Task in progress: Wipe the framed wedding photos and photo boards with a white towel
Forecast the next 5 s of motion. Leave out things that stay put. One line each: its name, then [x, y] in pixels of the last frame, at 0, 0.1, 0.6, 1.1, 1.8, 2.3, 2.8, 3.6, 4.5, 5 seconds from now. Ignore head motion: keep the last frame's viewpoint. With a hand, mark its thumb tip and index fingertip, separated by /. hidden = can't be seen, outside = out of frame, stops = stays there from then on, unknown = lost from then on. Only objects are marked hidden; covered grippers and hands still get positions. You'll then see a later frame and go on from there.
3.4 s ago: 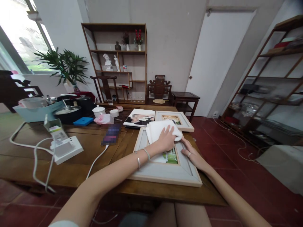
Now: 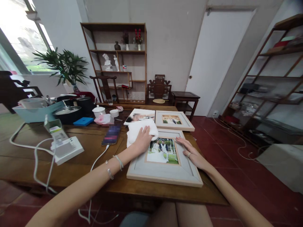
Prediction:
white towel: [142, 132] [143, 135] [145, 159] [149, 140] [155, 136] [160, 173] [160, 136] [130, 158] [139, 152] [139, 155]
left hand: [147, 140]/[152, 137] [148, 145]/[153, 143] [149, 182]/[157, 171] [154, 152]/[158, 148] [163, 149]/[166, 145] [172, 204]/[174, 190] [170, 147]/[172, 142] [141, 145]/[139, 148] [143, 168]/[148, 169] [145, 168]/[152, 166]
right hand: [183, 151]/[176, 140] [183, 151]/[176, 140] [184, 151]/[176, 140] [184, 151]/[176, 140] [184, 151]/[176, 140] [184, 152]/[177, 138] [183, 145]/[182, 134] [182, 151]/[174, 144] stops

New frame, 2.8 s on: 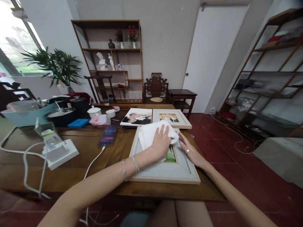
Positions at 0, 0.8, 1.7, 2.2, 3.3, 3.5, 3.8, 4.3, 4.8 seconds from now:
white towel: [157, 135] [124, 160] [135, 152] [136, 156] [137, 134] [138, 133] [136, 163] [139, 133] [139, 170]
left hand: [167, 146]/[169, 141] [136, 146]/[135, 149] [140, 168]/[145, 169] [142, 169]/[149, 166] [143, 146]/[147, 142] [143, 142]/[147, 139] [141, 182]/[147, 174] [145, 142]/[149, 138] [144, 192]/[150, 185]
right hand: [180, 143]/[179, 132] [179, 150]/[171, 143] [179, 150]/[171, 143] [178, 151]/[171, 142] [181, 152]/[171, 142] stops

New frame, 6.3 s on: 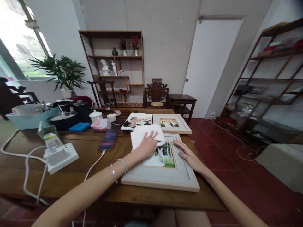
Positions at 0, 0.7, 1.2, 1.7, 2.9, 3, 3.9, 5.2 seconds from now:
white towel: [147, 137] [152, 144] [157, 169] [160, 137] [134, 127] [137, 138] [132, 174] [135, 151]
left hand: [156, 147]/[159, 144] [164, 155]/[165, 151] [174, 188]/[171, 183] [170, 148]/[172, 143] [138, 139]/[141, 141] [140, 144]/[143, 146] [141, 192]/[145, 186] [143, 157]/[147, 154]
right hand: [179, 154]/[173, 142] [179, 154]/[173, 142] [179, 153]/[173, 142] [179, 149]/[174, 140] [180, 155]/[172, 145] stops

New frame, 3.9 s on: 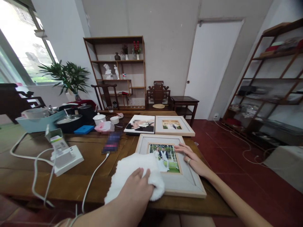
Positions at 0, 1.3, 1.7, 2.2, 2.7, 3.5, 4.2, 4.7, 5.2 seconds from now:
white towel: [136, 177] [138, 153] [142, 144] [142, 167] [144, 142] [146, 138] [153, 158] [157, 155] [160, 152]
left hand: [145, 195]/[149, 189] [146, 160]/[151, 157] [148, 154]/[152, 153] [151, 181]/[155, 176] [149, 151]/[154, 150] [150, 146]/[155, 145] [159, 174]/[164, 169] [162, 171]/[167, 167] [170, 165]/[172, 158]
right hand: [183, 157]/[174, 152] [184, 159]/[175, 150] [184, 158]/[175, 149] [184, 159]/[175, 149] [185, 159]/[176, 148] [185, 159]/[176, 147] [184, 159]/[176, 147] [184, 158]/[177, 146] [182, 153]/[179, 141]

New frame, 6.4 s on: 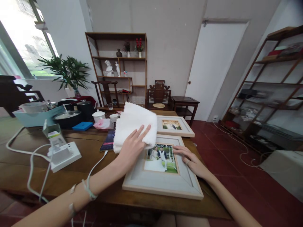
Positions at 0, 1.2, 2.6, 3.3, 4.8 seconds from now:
white towel: [135, 128] [136, 154] [139, 169] [140, 159] [145, 141]
left hand: [140, 143]/[147, 143] [142, 166]/[145, 167] [144, 193]/[150, 185] [147, 181]/[150, 174] [156, 153]/[158, 149]
right hand: [181, 157]/[173, 153] [181, 157]/[173, 149] stops

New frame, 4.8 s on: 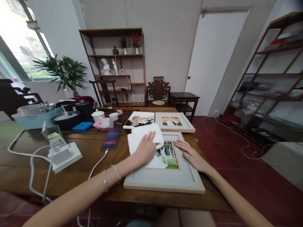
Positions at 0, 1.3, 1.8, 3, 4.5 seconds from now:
white towel: [145, 139] [158, 168] [154, 140] [129, 124] [139, 139]
left hand: [156, 150]/[158, 146] [173, 192]/[171, 182] [170, 148]/[167, 144] [133, 136]/[141, 134] [147, 150]/[149, 148]

